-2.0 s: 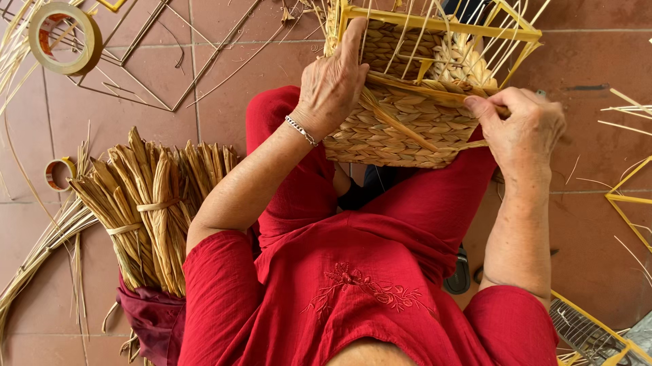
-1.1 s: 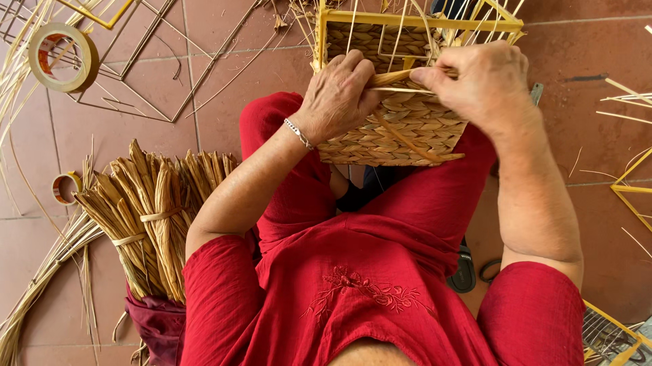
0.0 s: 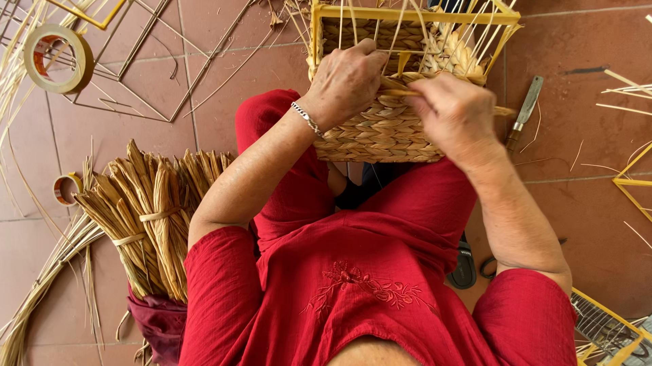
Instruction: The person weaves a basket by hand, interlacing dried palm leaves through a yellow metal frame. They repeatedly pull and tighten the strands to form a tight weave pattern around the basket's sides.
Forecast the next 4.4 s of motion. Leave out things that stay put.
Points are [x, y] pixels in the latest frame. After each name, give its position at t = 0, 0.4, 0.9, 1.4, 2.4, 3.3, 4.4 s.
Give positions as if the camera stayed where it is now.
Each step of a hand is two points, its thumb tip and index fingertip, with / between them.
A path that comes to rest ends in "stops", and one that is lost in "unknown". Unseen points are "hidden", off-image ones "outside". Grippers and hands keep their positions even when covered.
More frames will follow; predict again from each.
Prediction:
woven basket with yellow metal frame: [397, 81] [395, 83] [400, 84] [388, 87] [370, 93] [387, 93] [398, 84]
long dried palm leaf strand: hidden hidden hidden hidden hidden [465, 170] [480, 96]
left hand: [372, 71]/[376, 64] [378, 85]/[386, 73] [383, 88]/[379, 72] [362, 64]/[358, 36] [203, 188]/[201, 189] [360, 117]/[360, 99] [374, 68]/[371, 64]
right hand: [411, 91]/[417, 88] [416, 50]/[431, 53] [399, 78]/[414, 75] [403, 78]/[423, 85] [452, 94]/[455, 93] [622, 108]/[617, 100] [380, 75]/[398, 76]

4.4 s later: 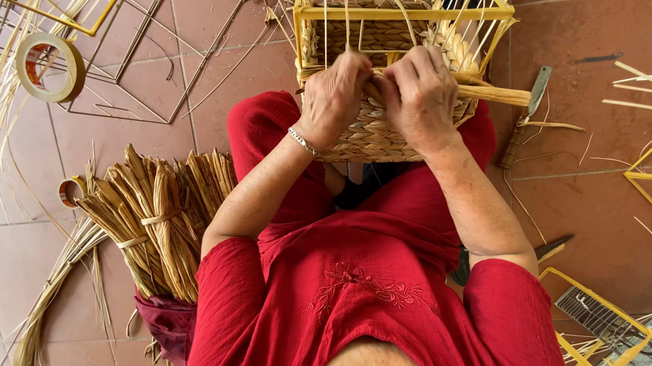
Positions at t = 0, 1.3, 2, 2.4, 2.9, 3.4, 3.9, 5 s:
woven basket with yellow metal frame: [390, 81] [387, 59] [388, 59] [384, 29] [386, 28] [385, 31] [381, 52] [383, 50]
long dried palm leaf strand: [474, 91] [409, 58] [395, 37] [381, 45] [354, 7] outside [374, 42] [405, 52]
left hand: [365, 65]/[361, 61] outside [368, 60]/[381, 56] [366, 35]/[377, 30] [370, 9]/[376, 3] outside [385, 39]/[377, 43] outside
right hand: [372, 71]/[389, 73] [373, 78]/[376, 56] [376, 60]/[378, 44] [385, 59]/[394, 43] [366, 59]/[387, 31] [370, 55]/[368, 34] [369, 71]/[370, 52] [415, 69]/[426, 73]

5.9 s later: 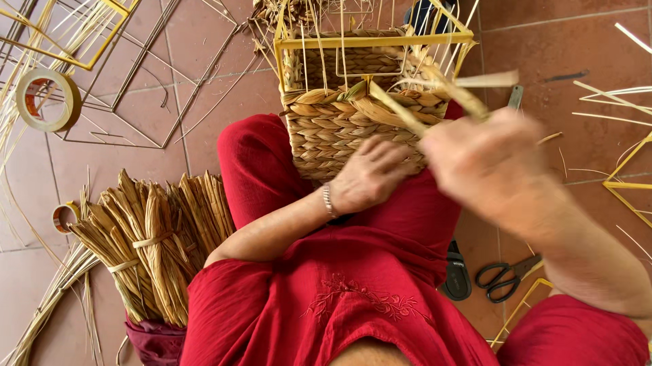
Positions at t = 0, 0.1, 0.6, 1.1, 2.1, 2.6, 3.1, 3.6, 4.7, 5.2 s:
long dried palm leaf strand: [433, 132] [462, 104] [450, 166] [493, 117] [416, 103] [424, 88] [419, 88] [414, 104] [418, 97] [430, 84]
left hand: [395, 164]/[408, 148] [368, 147]/[382, 126] [347, 105]/[366, 86] [368, 93]/[362, 94] [369, 108]/[384, 87] [376, 97]/[383, 88] [360, 112]/[367, 104] [382, 74]/[374, 31] [397, 120]/[410, 86] [387, 102]/[394, 97]
right hand: [425, 139]/[435, 142] [464, 114]/[491, 115] [458, 185]/[479, 198] [599, 158]/[605, 168] [413, 95]/[423, 92] [429, 88]/[443, 86] [397, 98]/[422, 88] [412, 95]/[428, 102] [429, 87]/[435, 83] [414, 92]/[437, 69]

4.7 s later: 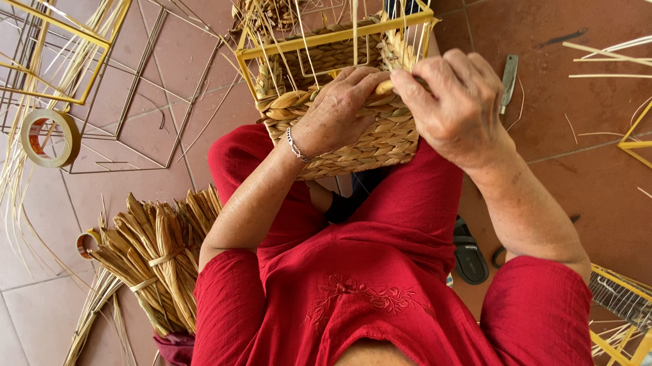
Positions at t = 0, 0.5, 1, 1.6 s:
long dried palm leaf strand: [392, 86] [405, 71] [411, 91] [447, 85]
left hand: [376, 112]/[383, 76] [364, 96]/[369, 89] [379, 61]/[383, 50] [370, 66]/[379, 55]
right hand: [400, 75]/[404, 70] [391, 81]/[409, 54] [413, 92]/[424, 87] [432, 111]/[446, 98]

